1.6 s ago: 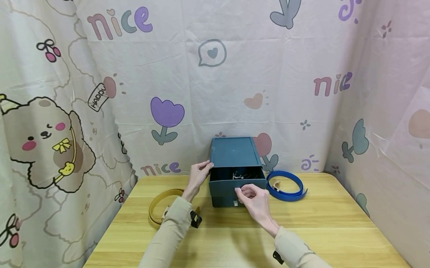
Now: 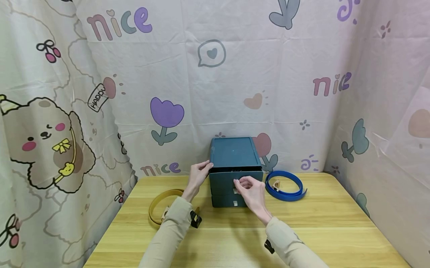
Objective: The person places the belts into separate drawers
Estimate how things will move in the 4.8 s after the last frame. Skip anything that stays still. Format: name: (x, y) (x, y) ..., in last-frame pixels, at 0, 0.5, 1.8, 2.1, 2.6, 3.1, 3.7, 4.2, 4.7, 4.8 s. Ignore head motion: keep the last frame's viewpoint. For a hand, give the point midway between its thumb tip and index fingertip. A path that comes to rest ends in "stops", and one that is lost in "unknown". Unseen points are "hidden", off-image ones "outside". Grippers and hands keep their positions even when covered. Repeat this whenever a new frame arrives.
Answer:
right hand: (232, 185) (232, 183) (231, 179) (231, 179) (231, 178) (231, 178) (232, 190) (231, 195) stops

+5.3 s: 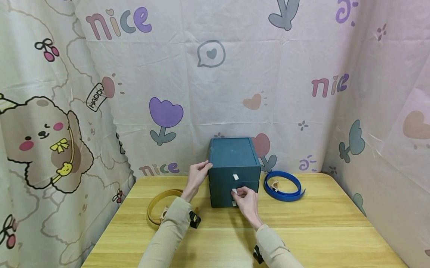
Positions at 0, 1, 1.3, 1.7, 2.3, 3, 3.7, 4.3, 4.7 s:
teal drawer with white pull tab: (234, 190) (234, 191) (234, 192) (234, 193) (234, 195) (235, 196) (235, 199) stops
right hand: (229, 194) (229, 199) (229, 200) (229, 201) (230, 204) (231, 209) (232, 215) (232, 219) (233, 222)

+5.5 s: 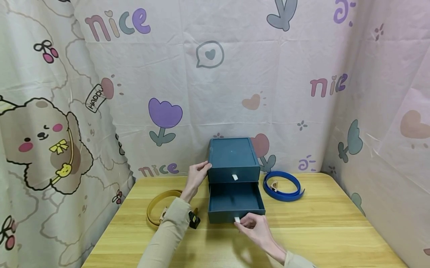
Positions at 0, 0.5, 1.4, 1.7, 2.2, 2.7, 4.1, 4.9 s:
right hand: (233, 228) (234, 231) (233, 237) (234, 238) (234, 243) (234, 244) (250, 218) (278, 189)

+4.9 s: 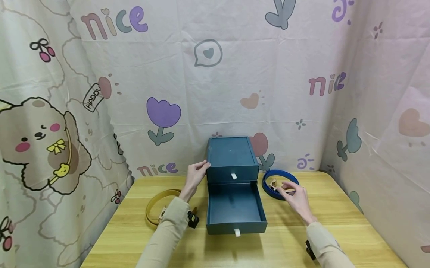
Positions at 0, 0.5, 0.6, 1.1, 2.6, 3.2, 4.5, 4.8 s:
right hand: (277, 188) (279, 191) (280, 191) (279, 193) (283, 200) (285, 201) (296, 199) (298, 202)

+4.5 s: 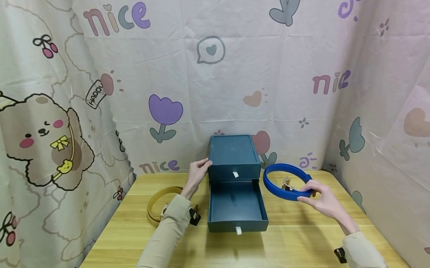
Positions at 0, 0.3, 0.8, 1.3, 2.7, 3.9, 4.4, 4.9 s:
coiled blue belt: (288, 182) (286, 185) (282, 189) (271, 196) (244, 201) (237, 198) stops
right hand: (298, 199) (300, 201) (299, 205) (291, 210) (260, 211) (241, 211) (239, 215) (238, 219)

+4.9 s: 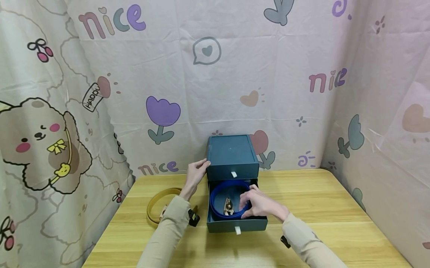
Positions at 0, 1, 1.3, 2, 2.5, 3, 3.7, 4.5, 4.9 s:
right hand: (237, 219) (239, 220) (239, 221) (237, 219) (238, 213) (239, 207) (244, 211) (241, 232) (236, 235)

